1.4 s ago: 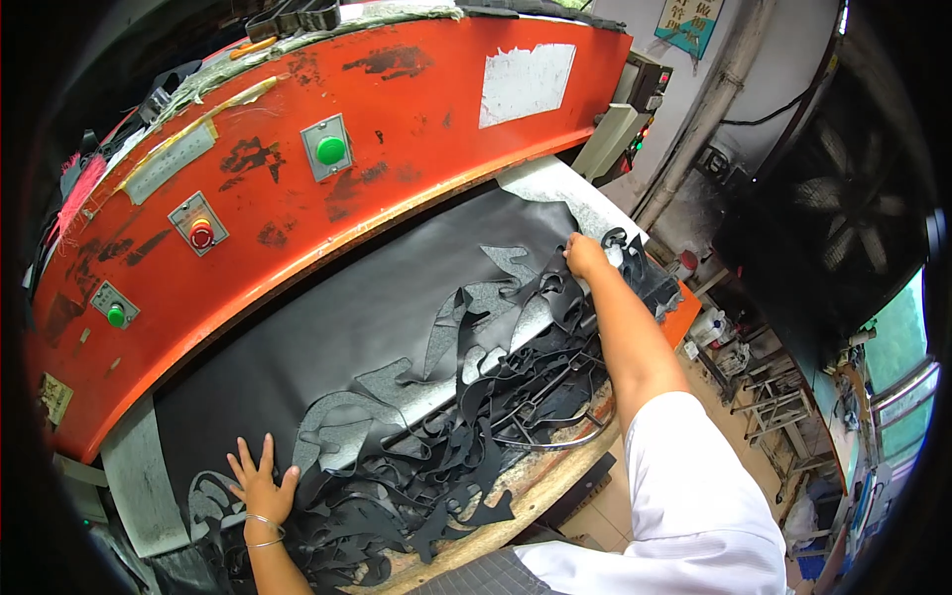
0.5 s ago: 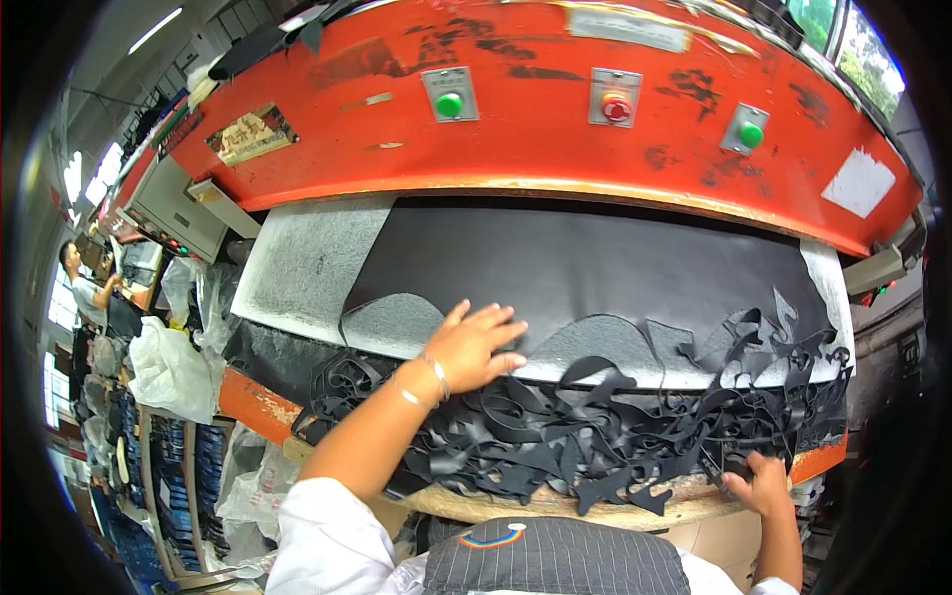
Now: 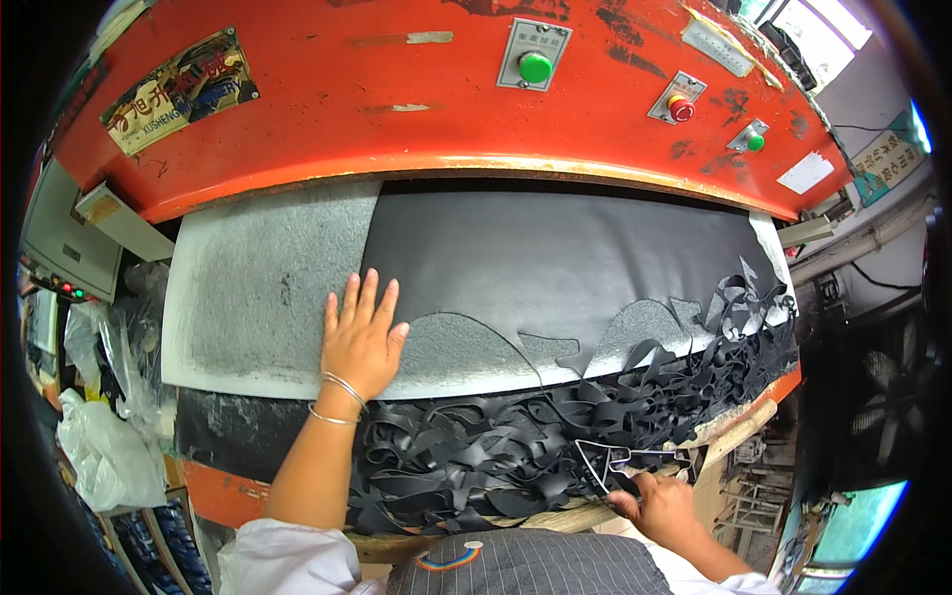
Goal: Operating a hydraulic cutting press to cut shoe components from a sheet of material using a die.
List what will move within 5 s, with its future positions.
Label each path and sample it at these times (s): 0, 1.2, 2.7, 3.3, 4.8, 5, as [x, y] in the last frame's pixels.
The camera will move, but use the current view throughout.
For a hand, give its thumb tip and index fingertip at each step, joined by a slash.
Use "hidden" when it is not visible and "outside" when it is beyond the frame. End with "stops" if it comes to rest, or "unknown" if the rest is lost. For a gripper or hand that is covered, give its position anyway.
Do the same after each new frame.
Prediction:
curved steel cutting die: [632, 469] [479, 296] [422, 339] [414, 311] [452, 279] [458, 281]
left hand: [401, 327]/[389, 285] [386, 360]/[347, 305] [338, 359]/[316, 331] [350, 360]/[331, 326] [362, 285]/[348, 235] [363, 276]/[357, 228]
right hand: [619, 495]/[642, 482] [544, 291]/[551, 296] [534, 359]/[543, 308] [450, 297]/[440, 259] [523, 287]/[541, 264] [525, 290]/[554, 266]

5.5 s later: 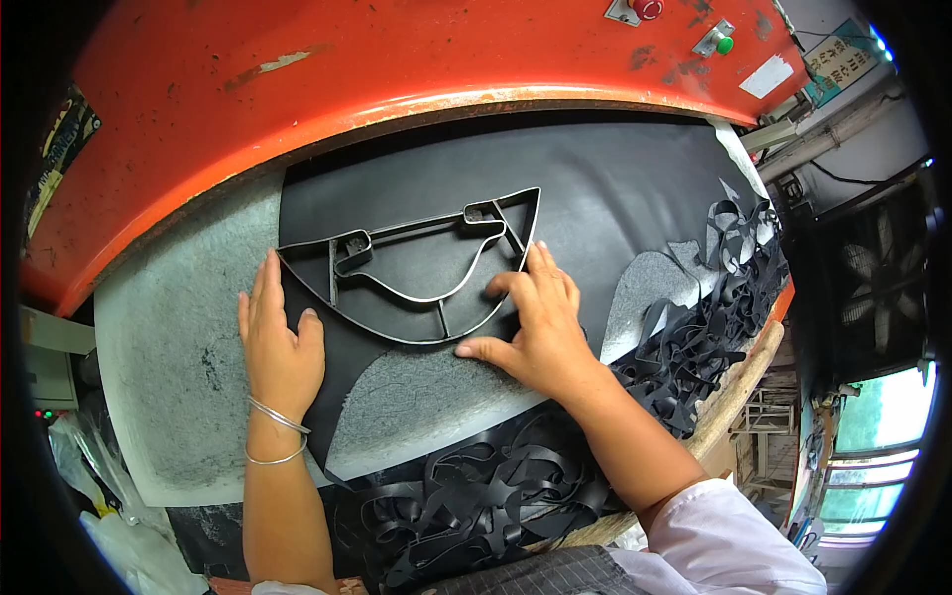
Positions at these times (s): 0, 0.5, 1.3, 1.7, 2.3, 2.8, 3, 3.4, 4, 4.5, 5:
curved steel cutting die: [416, 272] [414, 266] [389, 267] [421, 261] [436, 296] [431, 305] [426, 309] [409, 304] [414, 298] [417, 287] [418, 288]
left hand: [301, 316]/[271, 250] [288, 305]/[267, 243] [297, 299]/[269, 236] [312, 365]/[290, 311] [314, 401]/[276, 350] [297, 398]/[284, 369] [299, 418]/[279, 381] [317, 434]/[265, 389] [326, 428]/[263, 377] stops
right hand: [466, 348]/[500, 282] [451, 339]/[488, 292] [439, 297]/[427, 267] [364, 301]/[368, 296] [492, 246]/[511, 244] [490, 263]/[498, 242] [534, 350]/[535, 260] [525, 344]/[524, 270] [527, 350]/[533, 275] [530, 335]/[538, 262] [531, 330]/[536, 261]

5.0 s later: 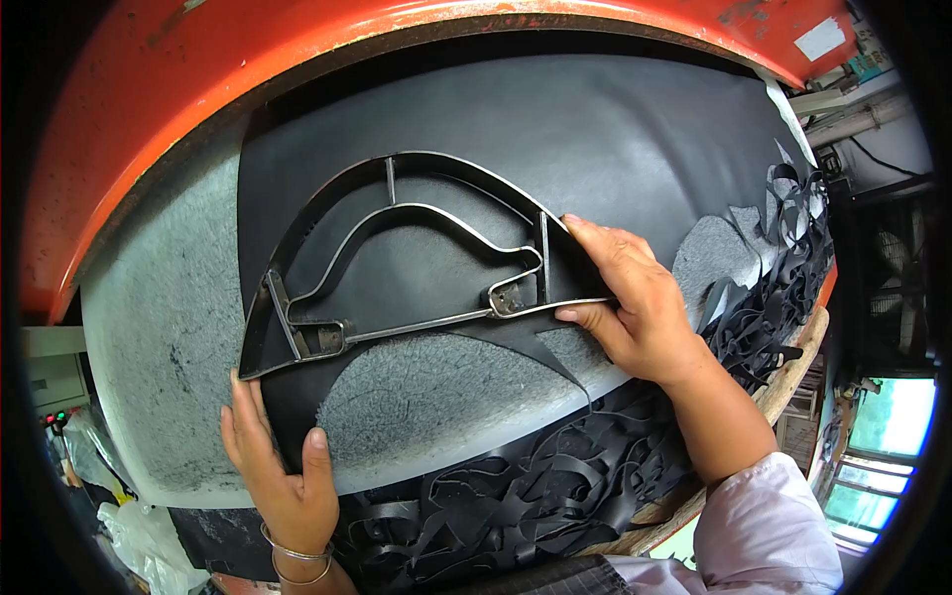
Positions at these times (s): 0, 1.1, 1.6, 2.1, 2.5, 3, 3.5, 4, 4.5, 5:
curved steel cutting die: [409, 263] [397, 270] [405, 259] hidden hidden hidden [443, 423] outside [736, 521] [776, 419]
sliding press table with cutting board and wooden handle: [483, 431] [488, 421] [541, 396] [687, 458] [687, 458] [516, 331] [488, 329] [515, 279] stops
left hand: [309, 431]/[236, 377] [329, 415]/[252, 373] [316, 396]/[242, 359] [803, 462]/[752, 453] [573, 517]/[521, 517] [496, 528]/[477, 527] [516, 584]/[509, 562] outside [715, 537]/[715, 507] [561, 525]/[548, 507]
right hand: [562, 316]/[572, 225] [553, 281]/[556, 201] [534, 273]/[544, 186] [921, 219]/[915, 194] [825, 276]/[850, 236] [555, 496]/[555, 485] [537, 426]/[574, 354] [568, 587]/outside [680, 537]/[705, 522] [733, 444]/[743, 435]

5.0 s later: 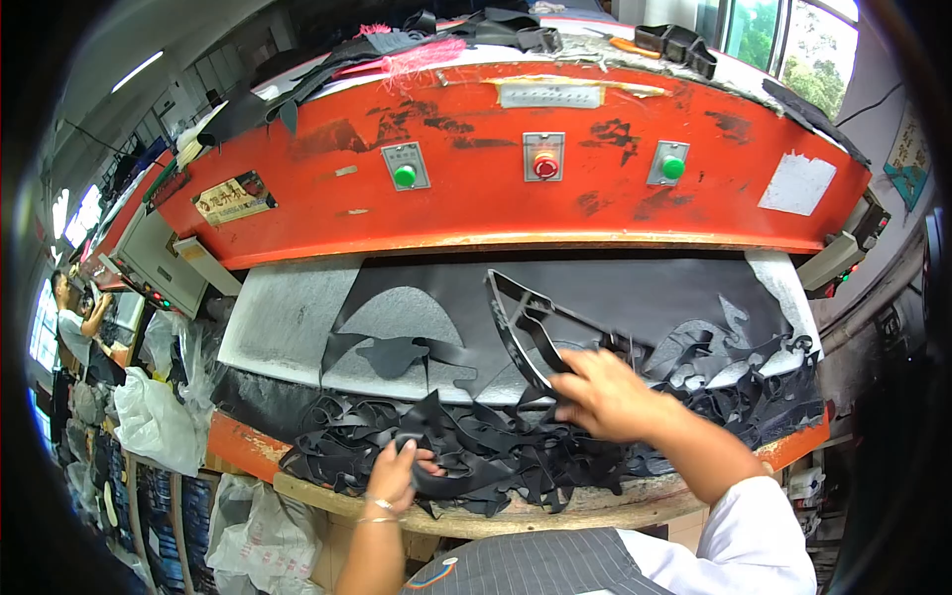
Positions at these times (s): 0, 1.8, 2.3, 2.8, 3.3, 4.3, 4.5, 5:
curved steel cutting die: [553, 339] [502, 319] [503, 327] [503, 335] [504, 344] [573, 415] [673, 421] [631, 455]
sliding press table with cutting board and wooden handle: [513, 402] [513, 402] [513, 402] [526, 449] [503, 478] [561, 447] stops
left hand: [409, 439]/[414, 434] [464, 337]/[453, 338] [455, 371]/[431, 384] [485, 505]/[471, 475] [428, 532]/[436, 516] [536, 452]/[561, 441] [631, 437]/[641, 432] [451, 466]/[457, 477]
right hand: [560, 416]/[551, 384] [561, 325]/[583, 294] [622, 310]/[627, 279] [537, 512]/[532, 479] [520, 401]/[512, 345] [588, 517]/[588, 464] [695, 496]/[687, 449] [657, 379]/[657, 368]

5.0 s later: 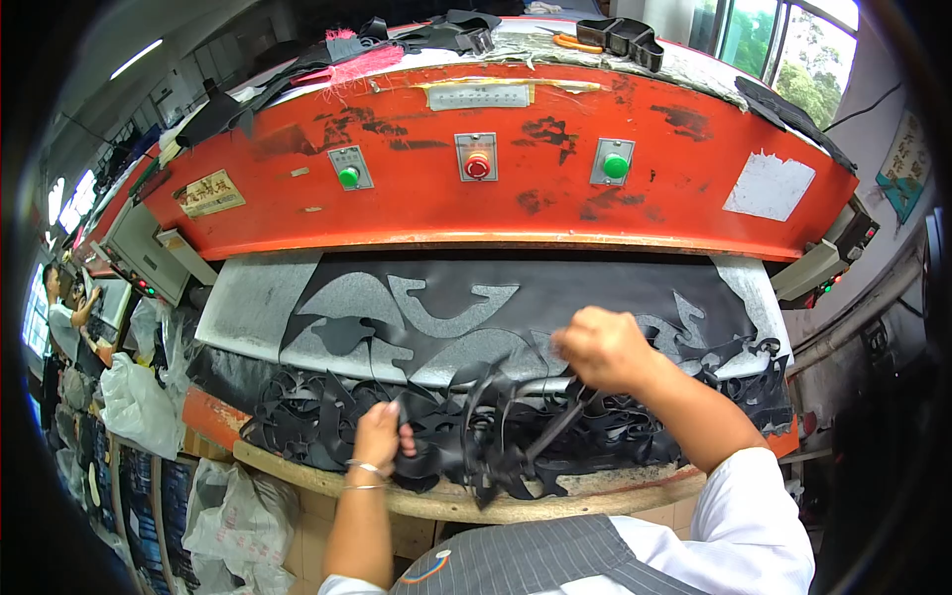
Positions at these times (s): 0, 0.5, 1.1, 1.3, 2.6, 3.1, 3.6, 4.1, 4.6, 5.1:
curved steel cutting die: [524, 424] [497, 290] [499, 285] [502, 286] hidden hidden [486, 307] [483, 334] [556, 429] [647, 407]
sliding press table with cutting board and wooden handle: [498, 387] [498, 387] [498, 387] [498, 387] [498, 387] [481, 425] [481, 437] [512, 439] stops
left hand: [398, 406]/[405, 415] [402, 330]/[397, 311] [422, 309]/[419, 304] [421, 311]/[417, 304] [372, 212]/[364, 223] [450, 516]/[450, 481] [437, 542]/[451, 523] [398, 427]/[394, 404] [489, 428]/[525, 431] [586, 439]/[605, 434]
right hand: [564, 355]/[565, 345] [547, 287]/[557, 291] [550, 327]/[567, 292] [559, 335]/[570, 296] [622, 166]/[652, 142] [505, 522]/[497, 482] [522, 438]/[533, 401] [526, 367]/[535, 325] [572, 513]/[578, 454] [664, 492]/[658, 467]

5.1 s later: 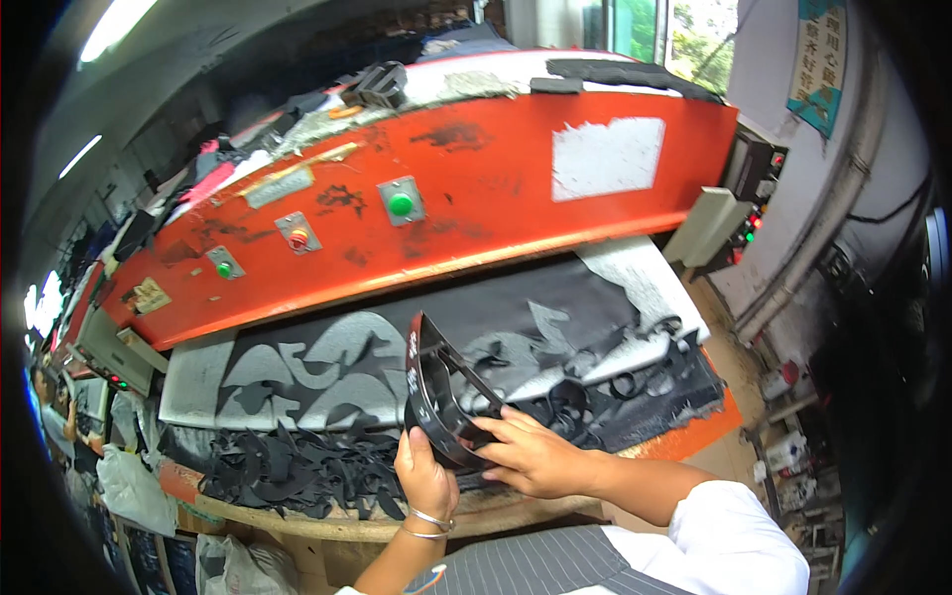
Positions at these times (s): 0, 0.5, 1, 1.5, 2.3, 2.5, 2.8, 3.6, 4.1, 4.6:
curved steel cutting die: [446, 399] [454, 322] [448, 317] [449, 322] [448, 313] [445, 300] hidden hidden [446, 307] [427, 368]
sliding press table with cutting board and wooden handle: [454, 424] [454, 424] [454, 424] [454, 424] [412, 413] [385, 365] [385, 365] [405, 388] [412, 401] [421, 413]
left hand: [400, 430]/[425, 424] [381, 489]/[336, 475] [368, 501]/[334, 483] [430, 376]/[417, 358] [430, 356]/[419, 343] [330, 322]/[328, 318] [213, 273]/[222, 283] [441, 464]/[434, 464] [453, 473]/[450, 467] [388, 417]/[414, 402]
right hand: [491, 477]/[477, 453] [492, 361]/[481, 355] [490, 342]/[484, 339] [487, 350]/[497, 308] [484, 337]/[494, 309] [471, 307]/[481, 278] [407, 227]/[422, 215] [494, 479]/[491, 451] [466, 346]/[448, 301] [449, 420]/[435, 372]

